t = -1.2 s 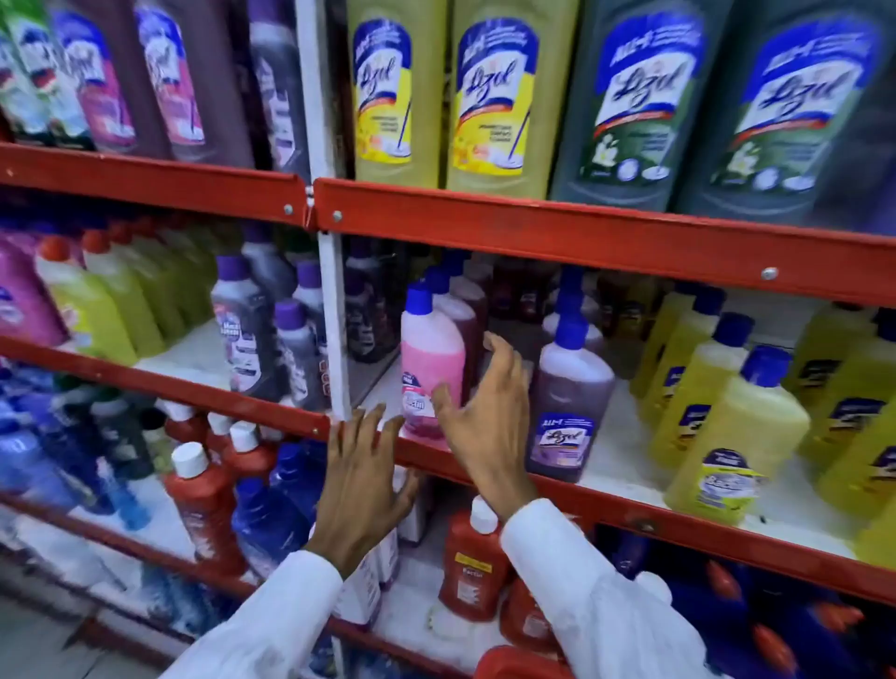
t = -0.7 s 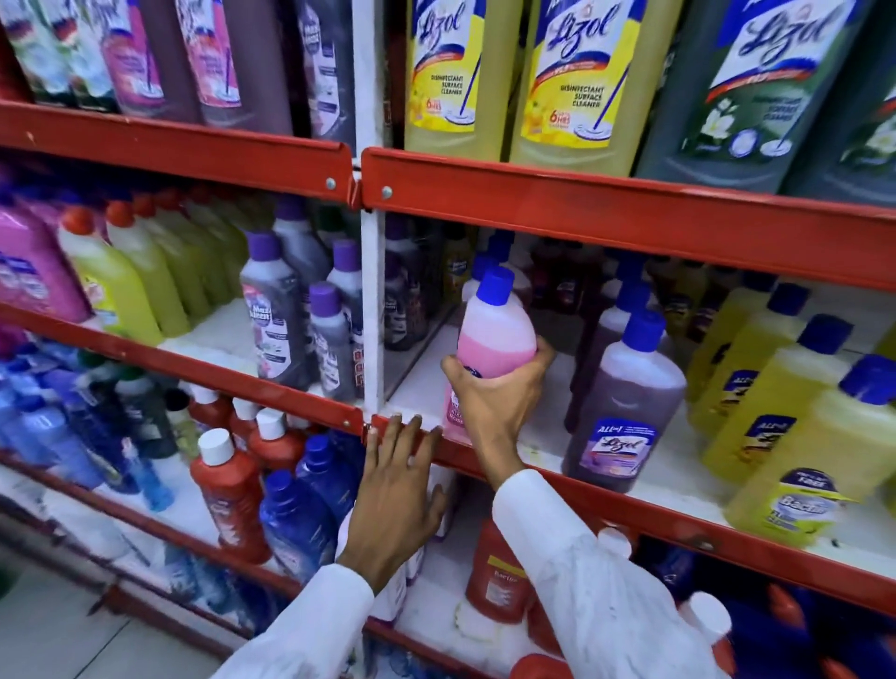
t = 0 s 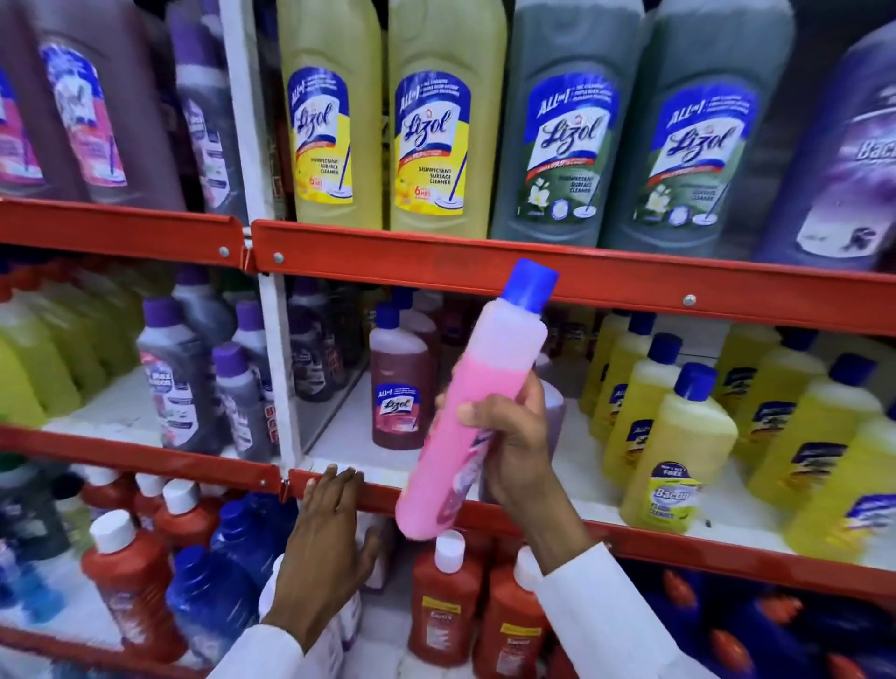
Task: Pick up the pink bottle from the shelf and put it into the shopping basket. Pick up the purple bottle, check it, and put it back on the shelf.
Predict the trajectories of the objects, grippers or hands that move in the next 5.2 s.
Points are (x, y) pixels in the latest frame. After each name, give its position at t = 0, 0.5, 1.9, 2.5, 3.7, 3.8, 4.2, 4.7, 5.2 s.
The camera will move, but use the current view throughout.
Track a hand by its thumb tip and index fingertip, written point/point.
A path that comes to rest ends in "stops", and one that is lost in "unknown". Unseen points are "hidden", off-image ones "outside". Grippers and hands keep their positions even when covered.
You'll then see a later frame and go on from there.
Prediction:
pink Bactin bottle with blue cap: (472, 409) (509, 465) outside stops
purple Lizol bottle with blue cap: (550, 413) (550, 413) (550, 413) (525, 423) (578, 422) (572, 422) (536, 423) (523, 426) (522, 433)
left hand: (377, 536)/(360, 481) (432, 600)/(417, 485) outside (451, 526)/(448, 480) (451, 532)/(450, 501) (450, 533)/(449, 502) (448, 533)/(454, 497) (448, 533)/(454, 495) (551, 546)/(550, 511)
right hand: (461, 416)/(459, 360) (468, 485)/(532, 409) outside (485, 443)/(558, 408) (525, 418)/(614, 373) (514, 414)/(610, 376) (491, 405)/(570, 383) (482, 414)/(558, 390) (648, 497)/(683, 485)

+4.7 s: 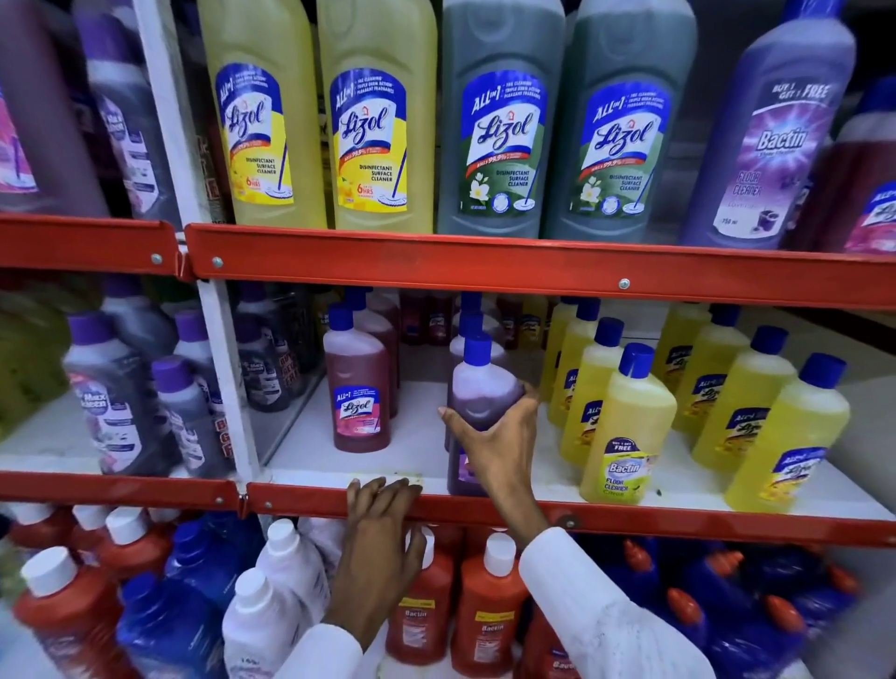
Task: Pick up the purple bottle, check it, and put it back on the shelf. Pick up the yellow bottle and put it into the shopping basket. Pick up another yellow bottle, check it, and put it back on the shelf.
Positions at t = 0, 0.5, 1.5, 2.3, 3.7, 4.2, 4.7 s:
yellow Bactin bottle with blue cap: (627, 431) (627, 431) (862, 426) (806, 470) outside outside hidden
left hand: (416, 530)/(420, 492) (517, 531)/(513, 497) (570, 540)/(582, 505) (725, 598)/(685, 524) outside (730, 553)/(707, 492) (711, 559)/(696, 495)
right hand: (441, 409)/(514, 380) (602, 474)/(632, 458) (863, 445)/(744, 365) (721, 481)/(761, 428) outside (807, 500)/(864, 464) (787, 444)/(878, 394)

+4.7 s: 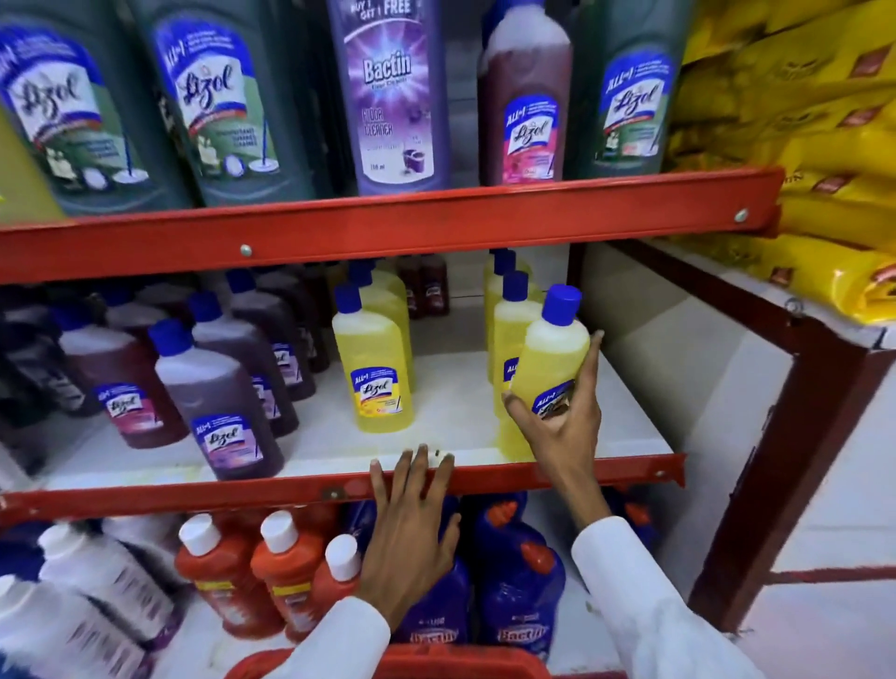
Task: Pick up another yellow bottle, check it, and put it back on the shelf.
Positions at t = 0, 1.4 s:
right hand: (509, 394)/(596, 331) (484, 382)/(565, 342)

